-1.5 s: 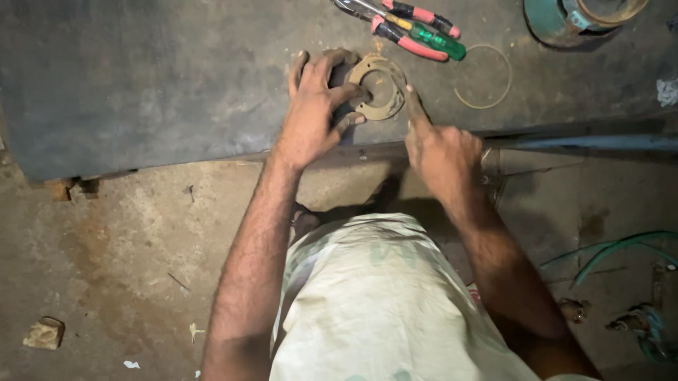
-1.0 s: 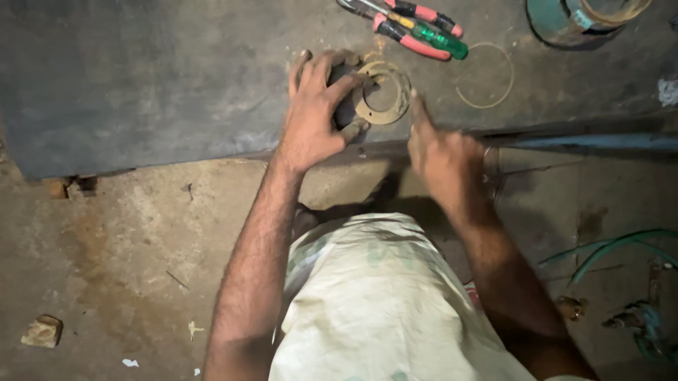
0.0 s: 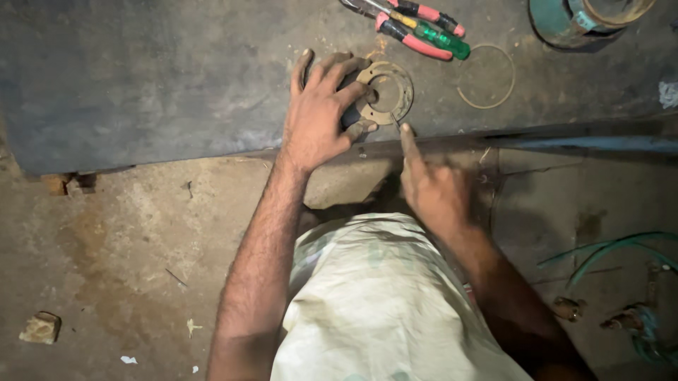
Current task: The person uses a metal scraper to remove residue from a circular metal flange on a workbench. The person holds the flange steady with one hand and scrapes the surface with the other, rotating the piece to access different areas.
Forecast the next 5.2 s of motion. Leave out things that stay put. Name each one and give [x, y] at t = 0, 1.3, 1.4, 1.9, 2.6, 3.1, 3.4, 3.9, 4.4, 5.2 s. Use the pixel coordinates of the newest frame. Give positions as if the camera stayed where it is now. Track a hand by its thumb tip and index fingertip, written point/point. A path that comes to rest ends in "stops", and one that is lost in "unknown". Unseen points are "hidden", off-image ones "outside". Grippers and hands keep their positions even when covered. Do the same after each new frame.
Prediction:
thin metal scraper: [405, 138] [413, 114] [408, 116] [402, 134] [402, 115] [391, 132] [404, 121] [401, 129] [414, 116] [411, 125]
left hand: [371, 129]/[366, 94] [376, 125]/[366, 94] [376, 124]/[366, 87] [368, 125]/[360, 92] [369, 124]/[364, 89] [367, 122]/[355, 81] [367, 123]/[359, 76] [365, 123]/[356, 78] [375, 125]/[358, 83] [361, 118]/[371, 88]
right hand: [404, 166]/[405, 123] [411, 149]/[414, 104] [408, 147]/[411, 102] [404, 160]/[406, 114] [398, 147]/[402, 100] [393, 157]/[395, 110] [402, 151]/[407, 102] [399, 154]/[401, 110] [407, 148]/[411, 104] [410, 145]/[414, 99]

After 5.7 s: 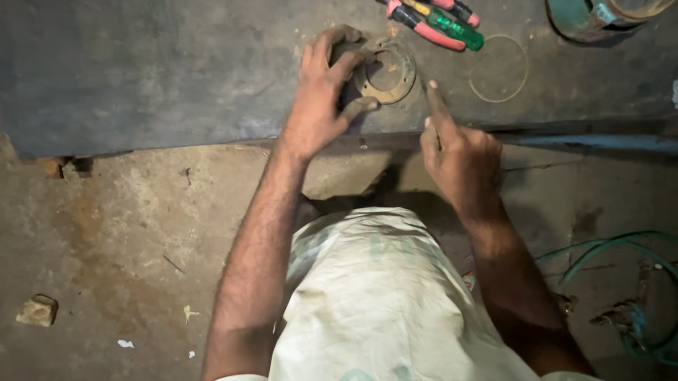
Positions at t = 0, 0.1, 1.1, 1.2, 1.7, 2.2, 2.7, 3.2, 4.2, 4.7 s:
thin metal scraper: [430, 109] [421, 104] [412, 112] [392, 133] [404, 125] [420, 111] [416, 105] [411, 108] [392, 128] [417, 107]
left hand: [375, 111]/[366, 58] [371, 105]/[369, 64] [369, 109]/[368, 73] [369, 111]/[365, 77] [368, 109]/[366, 73] [370, 110]/[366, 75] [366, 111]/[369, 77] [372, 113]/[373, 71] [366, 115]/[368, 57] [372, 113]/[368, 61]
right hand: [426, 129]/[428, 91] [424, 124]/[424, 83] [405, 133]/[411, 88] [391, 157]/[395, 115] [404, 149]/[407, 108] [419, 135]/[421, 95] [415, 131]/[418, 91] [408, 132]/[408, 91] [398, 149]/[398, 109] [409, 139]/[415, 96]

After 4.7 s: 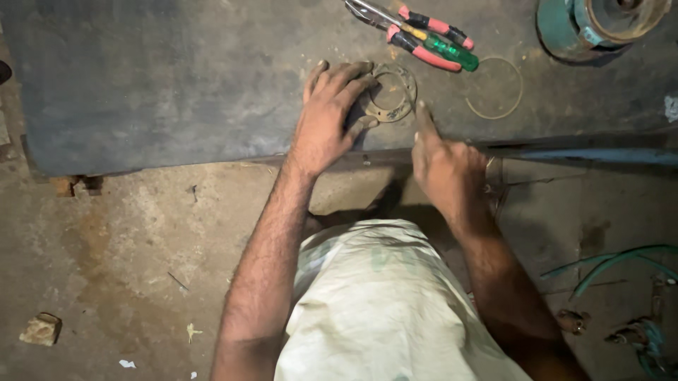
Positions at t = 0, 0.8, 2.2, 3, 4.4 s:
thin metal scraper: [420, 120] [420, 120] [423, 119] [435, 131] [429, 125]
right hand: [412, 150]/[418, 109] [416, 145]/[420, 105] [418, 135]/[421, 97] [428, 150]/[433, 117] [424, 147]/[427, 109]

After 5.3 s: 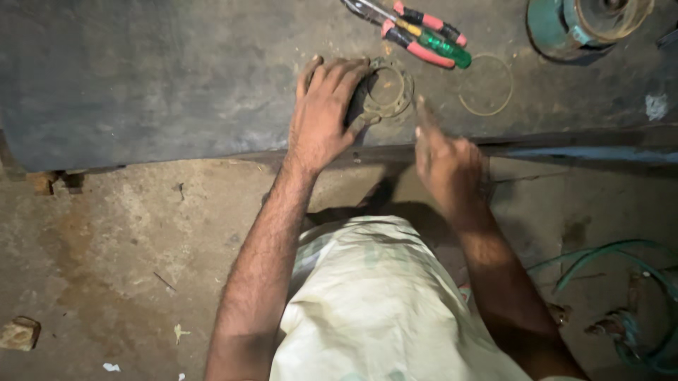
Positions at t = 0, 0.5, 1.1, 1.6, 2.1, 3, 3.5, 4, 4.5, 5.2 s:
circular metal flange: [382, 89] [384, 86] [382, 79] [384, 81] [385, 82] [386, 82] [386, 81] [356, 40] [338, 81] [325, 111]
thin metal scraper: [422, 120] [409, 126] [417, 111] [408, 130] [409, 117] [412, 132] [433, 129] [475, 130] [457, 129] [404, 138]
left hand: [372, 121]/[366, 65] [373, 118]/[365, 59] [377, 112]/[373, 76] [373, 111]/[367, 61] [373, 113]/[367, 63] [367, 114]/[368, 69] [364, 113]/[378, 82] [349, 34]/[329, 20] [319, 88]/[329, 60] [339, 149]/[307, 74]
right hand: [413, 143]/[417, 106] [409, 136]/[414, 99] [414, 134]/[417, 107] [403, 139]/[406, 103] [406, 136]/[408, 99] [412, 145]/[414, 109] [424, 146]/[429, 113] [469, 142]/[481, 112] [455, 146]/[463, 116] [408, 160]/[405, 121]

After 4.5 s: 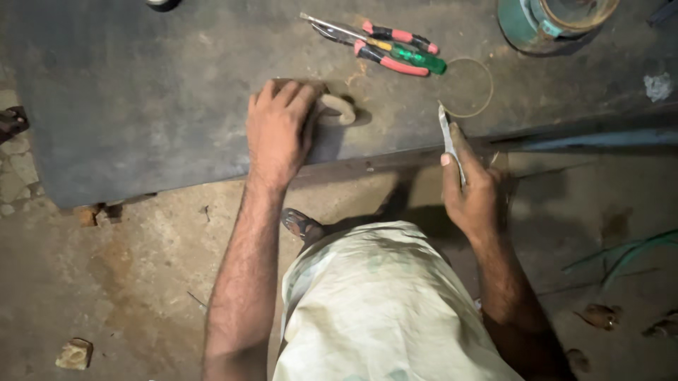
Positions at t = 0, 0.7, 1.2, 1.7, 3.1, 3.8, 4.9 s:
circular metal flange: [328, 108] [319, 137] [329, 147] [332, 146] [335, 140] [335, 145] [337, 146]
thin metal scraper: [450, 143] [393, 157] [377, 166] [377, 165] [382, 155] [383, 158] [385, 151]
left hand: [312, 116]/[318, 91] [335, 170]/[299, 105] [342, 184]/[313, 112] [338, 183]/[313, 111] [315, 175]/[329, 100] [352, 175]/[317, 120] [352, 184]/[322, 116]
right hand: [449, 160]/[455, 130] [399, 177]/[394, 140] [379, 185]/[366, 159] [382, 181]/[367, 152] [387, 180]/[375, 148] [387, 182]/[371, 147] [394, 174]/[373, 144]

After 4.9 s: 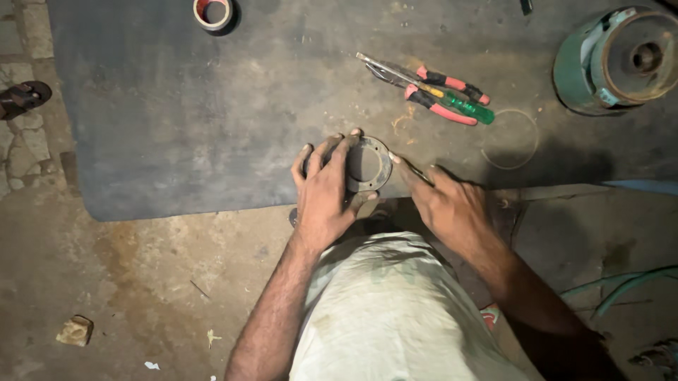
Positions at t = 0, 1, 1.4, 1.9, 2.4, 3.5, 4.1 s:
circular metal flange: [364, 164] [350, 166] [347, 165] [349, 169] stops
thin metal scraper: [411, 169] [400, 160] [403, 167] [406, 176] [406, 179] [405, 171] [405, 172]
left hand: [375, 201]/[352, 134] [374, 203]/[340, 133] [372, 189]/[329, 129] [371, 205]/[329, 141] stops
right hand: [417, 193]/[399, 162] [409, 175]/[377, 149] [412, 181]/[387, 157] [415, 200]/[396, 175] [412, 200]/[393, 173] [413, 192]/[393, 168] [410, 190]/[389, 164]

